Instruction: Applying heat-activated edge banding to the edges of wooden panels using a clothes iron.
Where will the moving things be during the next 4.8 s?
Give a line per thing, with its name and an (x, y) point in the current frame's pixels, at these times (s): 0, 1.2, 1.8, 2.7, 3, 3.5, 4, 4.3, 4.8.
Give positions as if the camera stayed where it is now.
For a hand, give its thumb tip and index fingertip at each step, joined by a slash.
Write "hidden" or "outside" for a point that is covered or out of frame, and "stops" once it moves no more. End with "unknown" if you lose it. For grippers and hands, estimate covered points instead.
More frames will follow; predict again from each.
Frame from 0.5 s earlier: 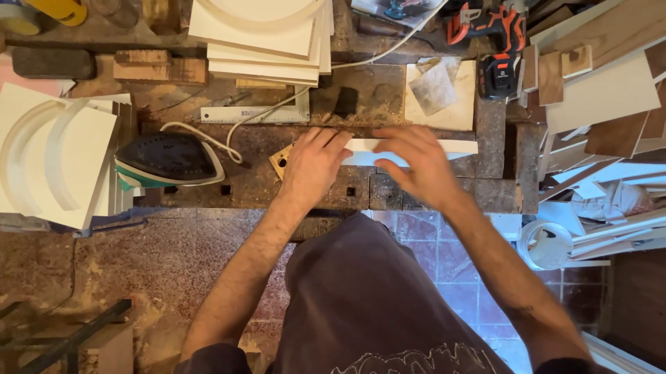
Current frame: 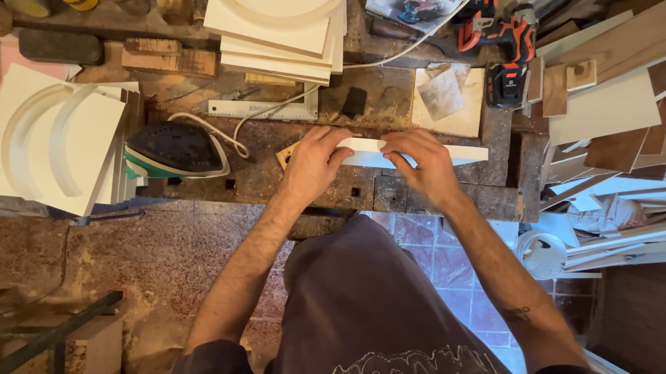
teal and white clothes iron: (176, 153) (170, 151) (234, 154) (345, 143) (382, 141) (446, 141) (479, 149) stops
white panel with edge banding: (406, 155) (392, 155) (411, 153) (416, 153) (441, 151) (462, 153) hidden hidden hidden
left hand: (352, 150)/(351, 135) (148, 182)/(130, 153) (244, 167)/(220, 142) (371, 155)/(350, 129) (406, 153)/(390, 127) (473, 155)/(463, 125) (505, 163)/(510, 131) stops
right hand: (383, 152)/(382, 151) (376, 152)/(378, 154) (389, 152)/(390, 153) (440, 159)/(444, 158) (475, 158)/(480, 155) (485, 163)/(502, 146) (476, 163)/(478, 167) stops

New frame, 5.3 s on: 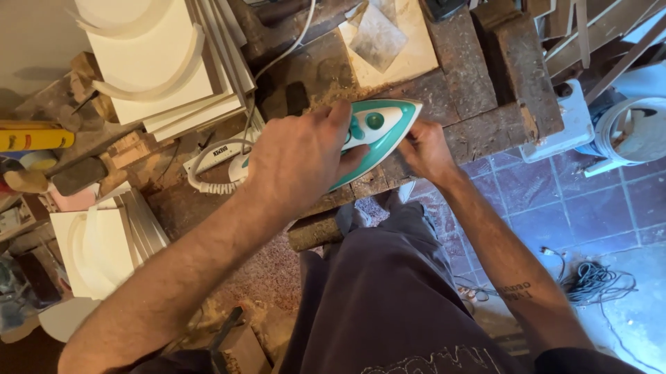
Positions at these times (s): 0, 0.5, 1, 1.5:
teal and white clothes iron: (337, 143) (329, 142) (267, 169) (216, 193)
white panel with edge banding: hidden hidden (344, 145) (332, 154)
left hand: (356, 153)/(339, 114) (350, 153)/(334, 123) (283, 180)/(264, 157) (234, 200)/(209, 181)
right hand: (383, 133)/(392, 141) (388, 133)/(395, 139) (381, 138)/(383, 131) (377, 136)/(381, 128)

